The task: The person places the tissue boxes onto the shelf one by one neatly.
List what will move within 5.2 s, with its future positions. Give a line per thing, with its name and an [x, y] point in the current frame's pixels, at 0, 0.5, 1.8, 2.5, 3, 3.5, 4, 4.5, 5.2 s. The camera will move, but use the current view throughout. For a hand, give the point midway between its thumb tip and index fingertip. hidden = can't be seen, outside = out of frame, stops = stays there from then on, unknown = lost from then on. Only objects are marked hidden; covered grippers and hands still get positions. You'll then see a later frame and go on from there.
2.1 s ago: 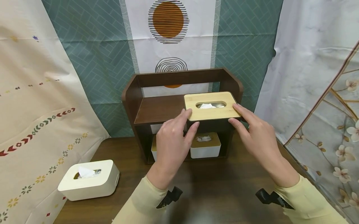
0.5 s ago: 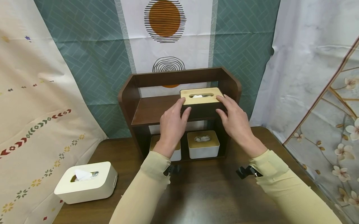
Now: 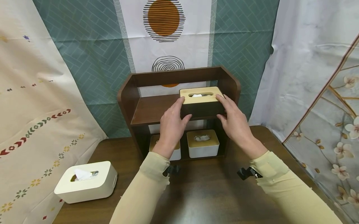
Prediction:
left hand: [186, 106] [186, 108] [178, 122] [162, 143] [143, 151] [123, 155] [104, 160] [85, 167] [68, 175]
right hand: [216, 105] [216, 105] [204, 128] [174, 152] [159, 161] [147, 169] [136, 175] [128, 179] [118, 185]

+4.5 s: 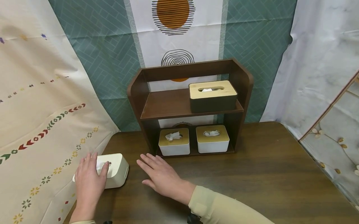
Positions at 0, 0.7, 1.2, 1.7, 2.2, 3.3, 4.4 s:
cream tissue box: [102, 171] [102, 171] [101, 172] [103, 171] [106, 172] [118, 174] [140, 175]
left hand: [99, 159] [84, 165] [81, 168] [80, 168] [84, 169] [101, 172] [125, 174]
right hand: [138, 172] [129, 177] [124, 181] [118, 184] [118, 185] [134, 187] [160, 184]

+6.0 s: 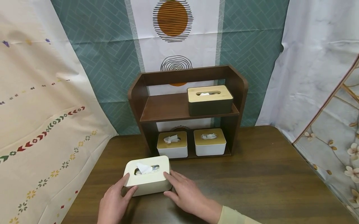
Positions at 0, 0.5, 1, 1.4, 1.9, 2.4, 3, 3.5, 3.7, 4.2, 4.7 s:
cream tissue box: [148, 175] [149, 176] [153, 170] [157, 164] [162, 148] [163, 128] [161, 107] [160, 104] [161, 103] [163, 104] [164, 103]
left hand: [130, 181] [132, 181] [134, 176] [136, 171] [139, 156] [139, 135] [138, 110] [139, 103] [140, 102] [145, 104] [145, 105]
right hand: [162, 183] [163, 181] [170, 174] [175, 166] [183, 150] [186, 131] [183, 106] [181, 101] stops

